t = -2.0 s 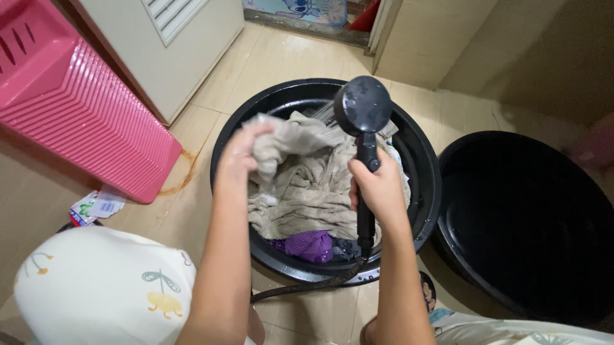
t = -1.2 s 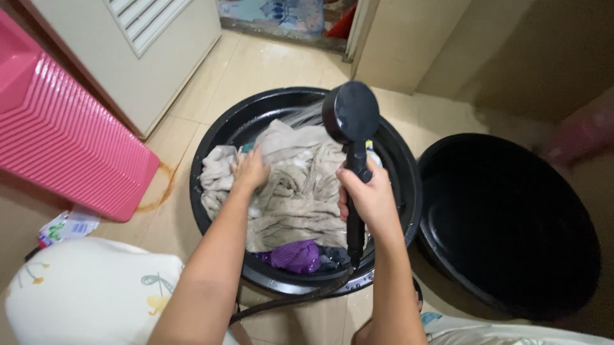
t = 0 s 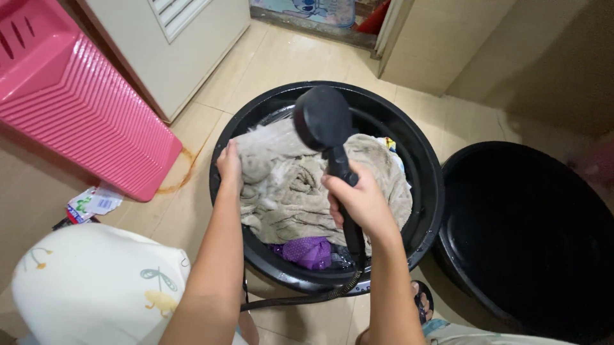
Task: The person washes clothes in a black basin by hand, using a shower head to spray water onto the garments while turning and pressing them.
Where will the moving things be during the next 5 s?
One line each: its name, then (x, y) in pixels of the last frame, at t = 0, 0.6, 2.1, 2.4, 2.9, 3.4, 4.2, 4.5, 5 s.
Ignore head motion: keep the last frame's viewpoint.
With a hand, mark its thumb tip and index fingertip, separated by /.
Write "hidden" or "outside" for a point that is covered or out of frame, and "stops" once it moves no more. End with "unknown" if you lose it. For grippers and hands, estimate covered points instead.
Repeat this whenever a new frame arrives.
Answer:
black handheld shower head: (327, 134) (325, 132) (372, 120) (387, 119) (304, 135) (308, 140) (407, 121) (405, 127) (389, 132)
left hand: (231, 142)/(237, 143) (231, 142)/(238, 142) (234, 142)/(240, 142) (234, 143)/(241, 142) (233, 141)/(243, 142) (233, 143)/(241, 142) (318, 141)/(316, 137) (376, 209)/(377, 200) (306, 179)/(279, 148)
right hand: (325, 181)/(329, 183) (319, 174)/(323, 177) (355, 162)/(359, 164) (365, 161)/(368, 162) (306, 184)/(310, 179) (310, 187)/(313, 178) (383, 164)/(385, 167) (384, 168)/(385, 172) (373, 172)/(375, 174)

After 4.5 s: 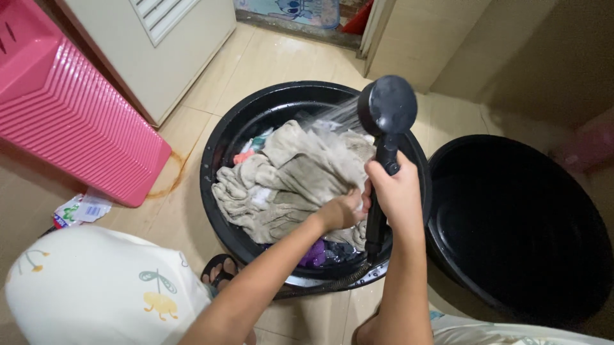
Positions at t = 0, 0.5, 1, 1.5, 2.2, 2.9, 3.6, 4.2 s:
black handheld shower head: (387, 123) (372, 128) (349, 129) (309, 141) (337, 142) (371, 128) (323, 141) (295, 146)
left hand: (364, 205)/(365, 197) (295, 179)/(266, 150) (348, 223)/(349, 211) (273, 167)/(262, 157) (272, 178)/(264, 164) (265, 127)/(259, 126) (267, 170)/(228, 162) (276, 165)/(263, 161)
right hand: (369, 163)/(370, 167) (358, 168)/(360, 169) (342, 173)/(343, 174) (313, 186)/(317, 185) (333, 181)/(337, 177) (356, 171)/(359, 173) (323, 185)/(329, 185) (304, 191)/(303, 185)

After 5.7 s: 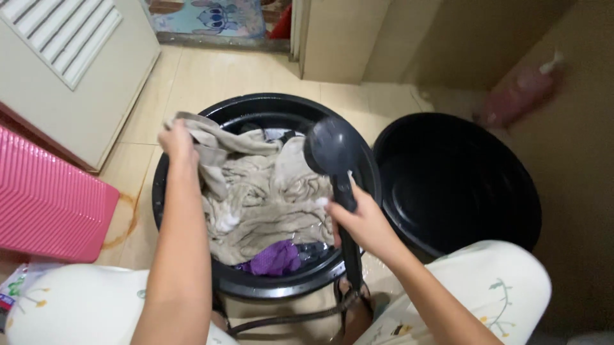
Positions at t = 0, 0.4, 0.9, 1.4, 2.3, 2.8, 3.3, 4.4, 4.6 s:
black handheld shower head: (334, 160) (374, 147) (360, 149) (348, 157) (342, 164) (353, 166) (343, 168) (364, 172) (362, 171)
beige garment: (264, 192) (264, 188) (263, 176) (264, 187) (258, 186) (256, 176) (249, 180) (248, 182) (240, 182)
left hand: (183, 117)/(183, 119) (277, 151)/(263, 151) (286, 117)/(281, 114) (275, 154)/(269, 128) (246, 150)/(239, 153) (213, 122)/(181, 106) (275, 185)/(263, 156) (269, 178)/(276, 172) (232, 166)/(240, 161)
right hand: (328, 204)/(330, 199) (350, 187)/(352, 186) (338, 190)/(341, 189) (333, 194)/(334, 193) (329, 207)/(331, 205) (340, 205)/(342, 203) (331, 210)/(332, 208) (345, 214)/(348, 211) (344, 214)/(347, 210)

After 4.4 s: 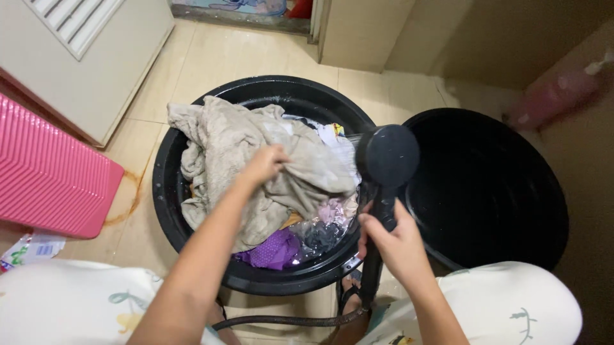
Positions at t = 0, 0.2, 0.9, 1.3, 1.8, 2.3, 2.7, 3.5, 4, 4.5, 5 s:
black handheld shower head: (387, 172) (385, 171) (367, 164) (353, 178) (357, 175) (372, 166) (368, 165) (330, 170) (299, 179) (301, 175) (266, 201)
beige garment: (259, 171) (251, 170) (246, 168) (242, 167) (243, 163) (243, 155) (249, 155) (248, 158) (243, 165) (248, 164) (249, 159)
left hand: (281, 168)/(288, 161) (243, 152)/(251, 148) (247, 159)/(260, 155) (251, 158)/(260, 155) (285, 168)/(288, 156) (318, 103)/(309, 105) (299, 120)/(298, 111) (259, 158)/(273, 155) (199, 177)/(201, 177) (209, 184)/(211, 181) (211, 185)/(210, 183)
right hand: (363, 217)/(365, 213) (361, 216)/(364, 213) (345, 213)/(347, 210) (341, 223)/(342, 222) (343, 219)/(346, 218) (354, 210)/(356, 207) (351, 208)/(353, 203) (320, 220)/(320, 212) (299, 228)/(301, 223) (293, 227)/(294, 220) (277, 249)/(277, 239)

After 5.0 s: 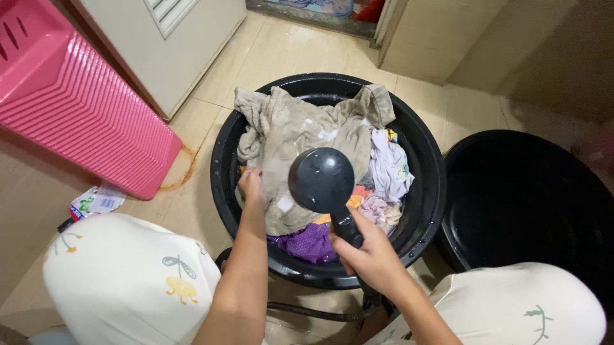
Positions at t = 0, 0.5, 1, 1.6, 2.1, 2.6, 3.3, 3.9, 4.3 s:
black handheld shower head: (327, 192) (328, 193) (356, 182) (415, 169) (408, 164) (414, 165) (427, 160) (409, 159) (380, 168)
right hand: (332, 239)/(333, 230) (331, 240)/(330, 229) (354, 230)/(353, 219) (389, 210)/(393, 208) (384, 208)/(387, 204) (386, 206)/(390, 205) (393, 200)/(396, 197) (377, 203)/(380, 199) (361, 211)/(364, 207)

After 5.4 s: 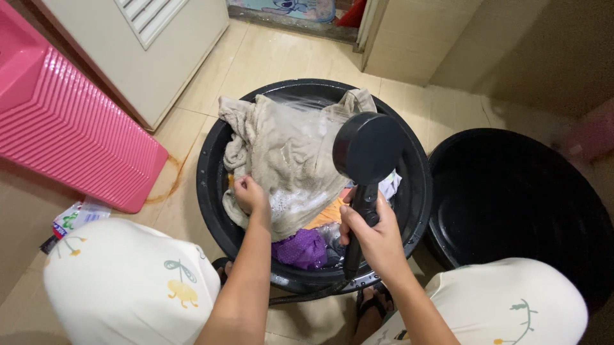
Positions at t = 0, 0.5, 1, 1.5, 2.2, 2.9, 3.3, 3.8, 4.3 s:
black handheld shower head: (367, 164) (328, 186) (315, 195) (318, 188) (332, 177) (397, 170) (381, 185) (408, 173) (394, 173)
beige garment: (289, 157) (286, 153) (286, 149) (283, 152) (281, 155) (291, 154) (288, 155) (289, 152) (279, 144)
left hand: (247, 176)/(248, 178) (244, 169)/(250, 168) (244, 169)/(250, 167) (250, 171)/(245, 167) (259, 171)/(250, 170) (290, 168)/(276, 156) (313, 175)/(303, 175) (308, 153)/(304, 156) (281, 82)/(273, 77)
right hand: (344, 209)/(345, 202) (322, 230)/(322, 219) (313, 241)/(314, 229) (316, 231)/(317, 219) (318, 224)/(320, 207) (367, 209)/(370, 208) (364, 224)/(366, 224) (375, 209)/(377, 208) (362, 215)/(365, 211)

